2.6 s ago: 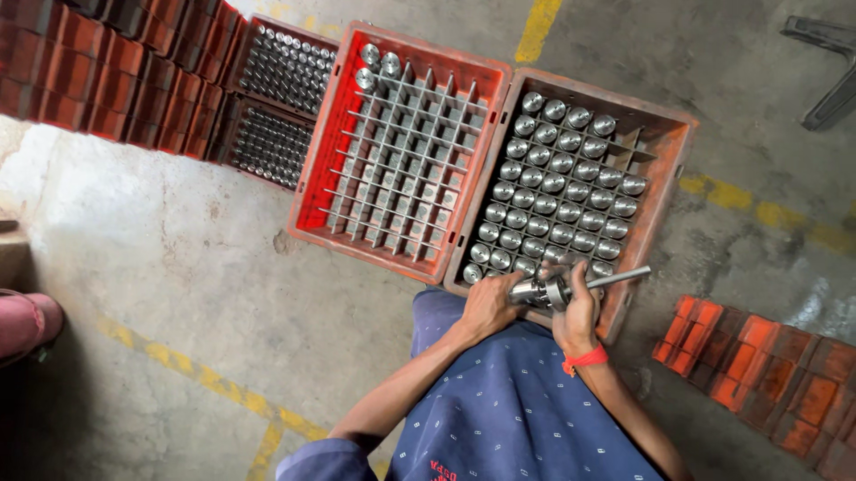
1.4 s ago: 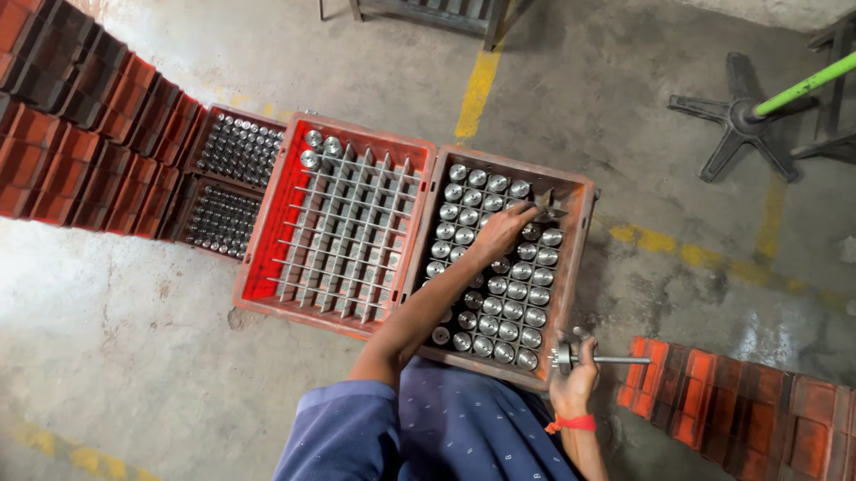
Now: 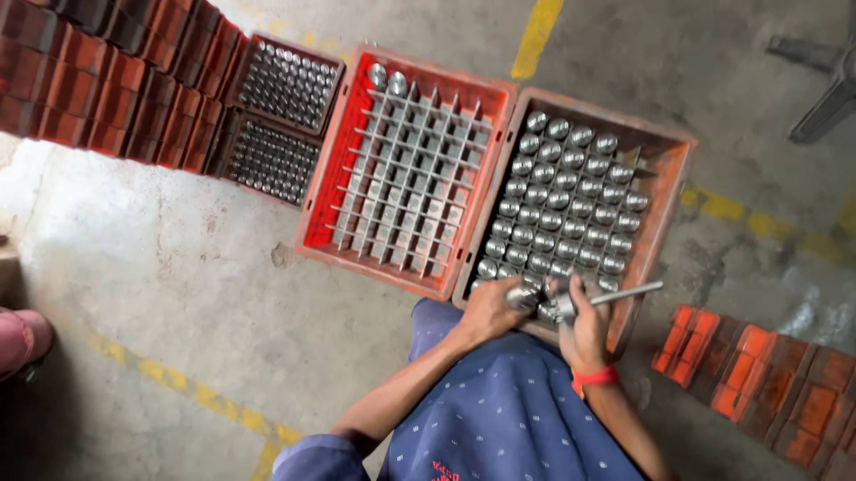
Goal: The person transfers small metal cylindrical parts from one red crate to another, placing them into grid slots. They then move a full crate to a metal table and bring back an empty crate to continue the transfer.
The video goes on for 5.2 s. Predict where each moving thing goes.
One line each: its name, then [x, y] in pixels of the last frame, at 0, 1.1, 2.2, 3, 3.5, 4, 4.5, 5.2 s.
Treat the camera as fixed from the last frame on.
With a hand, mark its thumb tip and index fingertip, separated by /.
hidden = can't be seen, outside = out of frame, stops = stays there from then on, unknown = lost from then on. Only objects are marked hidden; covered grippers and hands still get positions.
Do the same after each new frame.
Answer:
metal gauge tool with rod handle: [583, 303] [688, 337] [596, 355] [577, 301] [668, 332] [640, 338] [622, 358] [587, 301]
shiny metal cylinder: [522, 297] [604, 168] [629, 151] stops
shiny metal cylinder: [397, 83] [397, 83] [401, 84] [539, 310] [567, 236] [645, 179] stops
shiny metal cylinder: [377, 75] [377, 75] [377, 75] [377, 75] [377, 75] [377, 75] [383, 76] [496, 249]
left hand: [527, 309]/[527, 285] [600, 184]/[600, 145] [414, 88]/[396, 72] [540, 326]/[544, 298] [578, 248]/[563, 220] [558, 156]/[550, 141] [405, 74]/[373, 56] [508, 261]/[501, 250]
right hand: [576, 281]/[569, 283] [693, 310]/[696, 306] [603, 333]/[586, 330] [572, 278]/[562, 275] [684, 310]/[671, 300] [652, 316]/[635, 306] [635, 335]/[619, 327] [590, 278]/[579, 275]

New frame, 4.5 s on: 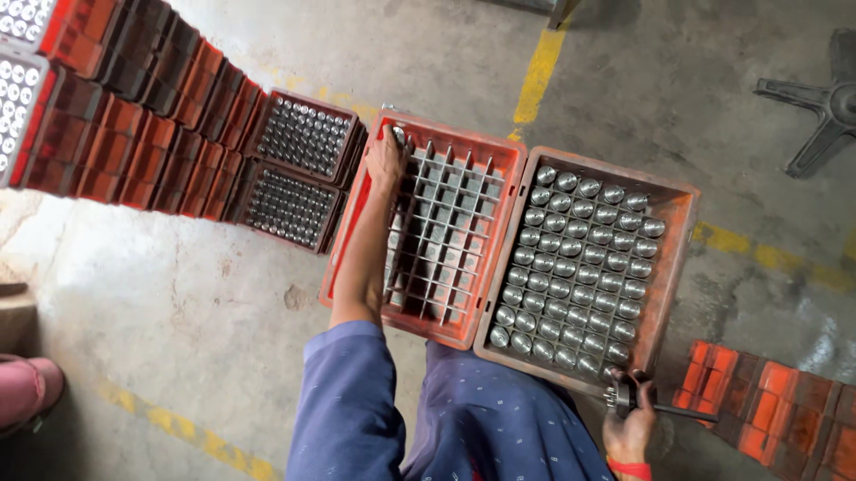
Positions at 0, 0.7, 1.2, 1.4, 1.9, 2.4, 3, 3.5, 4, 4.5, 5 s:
metal gauge tool with rod handle: [642, 402] [603, 344] [597, 354] [621, 351] [669, 382] [641, 376] [545, 410] [528, 367] [662, 438] [692, 439] outside
brownish-red crate of metal cylinders: [583, 273] [583, 273] [583, 273] [583, 273] [583, 273] [583, 273] [579, 275] [575, 265] [600, 356] [606, 372] [592, 405]
shiny metal cylinder: [399, 136] [511, 295] [562, 362] [568, 356] [647, 208] [653, 203] hidden hidden hidden hidden hidden
left hand: [418, 132]/[388, 117] [523, 306]/[515, 296] [570, 382]/[563, 357] [570, 372]/[565, 341] [639, 220]/[660, 183] [555, 242]/[572, 239] [483, 358]/[493, 334] [483, 340]/[499, 331] [584, 455]/[586, 419] [516, 307]/[491, 290] [529, 313]/[508, 297]
right hand: [653, 378]/[637, 369] [605, 321]/[593, 318] [595, 330]/[578, 328] [633, 328]/[614, 322] [685, 362]/[665, 350] [629, 346]/[617, 341] [545, 383]/[524, 385] [525, 333]/[516, 334] [636, 425]/[635, 425] [666, 429]/[669, 429] outside

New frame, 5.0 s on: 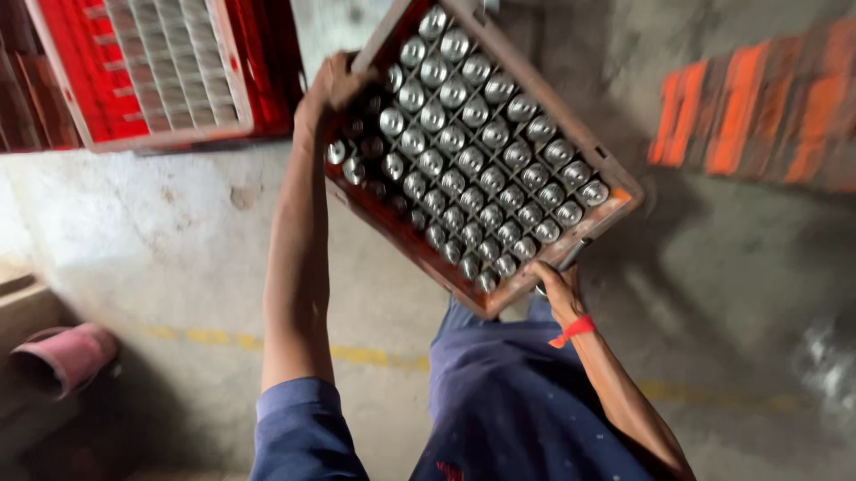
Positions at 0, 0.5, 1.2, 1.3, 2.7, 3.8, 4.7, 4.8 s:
metal gauge tool with rod handle: [558, 270] [646, 332] [693, 246] [693, 239] [507, 232] [441, 59] [552, 16] [556, 9]
brownish-red crate of metal cylinders: [475, 154] [540, 299] [624, 234] [627, 230] [641, 201] stops
bright red crate with grid dividers: [154, 47] [154, 47] [154, 47] [154, 47] [154, 47] outside outside outside
left hand: [371, 74]/[353, 69] [447, 287]/[440, 278] [570, 229]/[553, 224] [575, 223]/[562, 220] [380, 290]/[385, 283] [400, 273]/[406, 280] [409, 284]/[416, 290] [412, 287]/[420, 294]
right hand: [528, 258]/[528, 258] [617, 329]/[626, 331] [662, 236]/[672, 236] [661, 230]/[672, 225] [470, 225]/[482, 242] [391, 34]/[404, 42] [498, 20]/[521, 30] [503, 17]/[527, 28]

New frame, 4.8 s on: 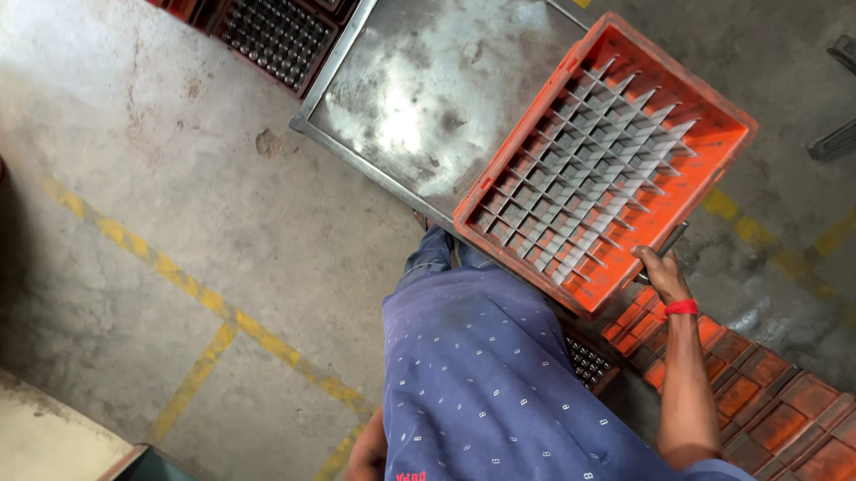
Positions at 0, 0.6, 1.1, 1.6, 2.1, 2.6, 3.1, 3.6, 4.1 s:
metal gauge tool with rod handle: [659, 257] [656, 255] [576, 234] [343, 247] [289, 169] [307, 107] [326, 118] [344, 95] [311, 151]
bright red crate with grid dividers: [603, 166] [603, 160] [604, 191] stops
dusty red crate of metal cylinders: [273, 33] [273, 33] [273, 33] [273, 33] [273, 33] [273, 33] [273, 33] [289, 43] [284, 80]
left hand: [416, 348]/[415, 355] [421, 357]/[420, 364] [415, 350]/[417, 357] [313, 327]/[319, 336] [215, 120]/[256, 114] [181, 164]/[184, 167] [210, 163]/[211, 165] [221, 198]/[222, 201] [230, 165]/[231, 165]
right hand: [628, 237]/[628, 243] [646, 224]/[650, 225] [563, 210]/[556, 212] [325, 246]/[337, 235] [268, 154]/[281, 164] [288, 86]/[291, 112] [309, 91]/[328, 109] [326, 87]/[336, 93] [301, 132]/[310, 142]

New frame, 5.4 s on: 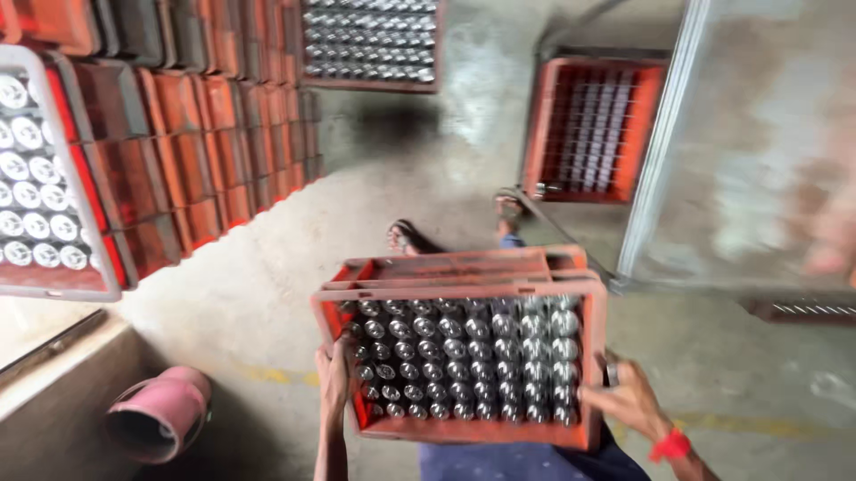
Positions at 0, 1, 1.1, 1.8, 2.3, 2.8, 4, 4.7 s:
metal gauge tool with rod handle: [609, 377] [733, 340] [728, 336] [703, 307] outside outside outside outside
dusty red crate of metal cylinders: [461, 361] [793, 182] [820, 171] [789, 131] outside outside stops
shiny metal cylinder: hidden hidden hidden hidden [837, 265] [837, 265] [837, 265] [791, 253]
left hand: [346, 334]/[356, 350] outside outside outside [682, 261]/[658, 248] [693, 213]/[665, 204] [704, 224]/[670, 208] [741, 230]/[765, 216]
right hand: [582, 389]/[600, 355] [722, 309]/[717, 307] [716, 308]/[710, 308] [694, 280]/[669, 296] outside outside outside outside

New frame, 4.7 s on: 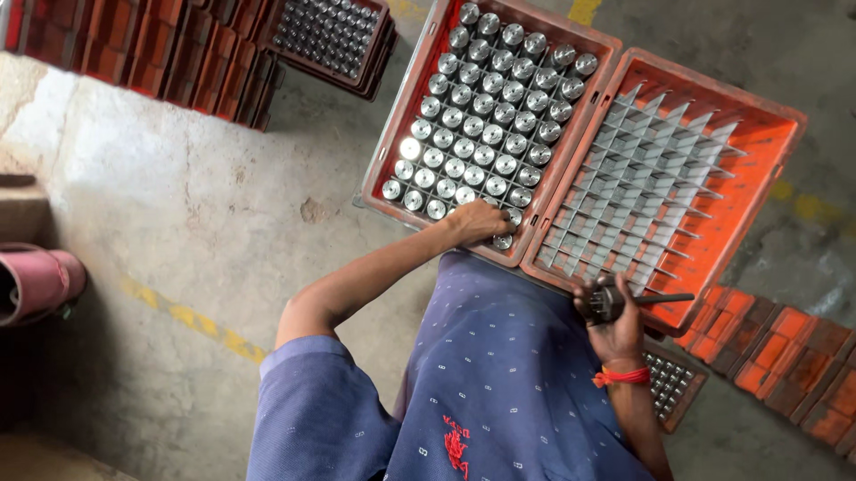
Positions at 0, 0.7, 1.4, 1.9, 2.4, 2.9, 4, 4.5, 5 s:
metal gauge tool with rod handle: [622, 302] [604, 307] [650, 282] [661, 265] [636, 284] [635, 292] [662, 286] [651, 287] [635, 286]
shiny metal cylinder: [503, 239] [531, 217] [620, 295] [553, 252] stops
shiny metal cylinder: [512, 216] [512, 216] [512, 216] [512, 216] [509, 218] [531, 210] [593, 299] [551, 258] [553, 262]
left hand: [494, 228]/[514, 224] [544, 243]/[544, 214] [615, 306]/[609, 279] [535, 261]/[537, 243] [497, 244]/[499, 224] [516, 234]/[513, 203] [602, 310]/[583, 283] [546, 269]/[555, 258] [511, 205]/[503, 182]
right hand: [624, 275]/[601, 281] [604, 289]/[594, 283] [637, 258]/[640, 248] [654, 244]/[654, 237] [628, 263]/[629, 256] [622, 273]/[619, 264] [653, 267]/[655, 256] [642, 268]/[647, 259] [626, 267]/[630, 259]

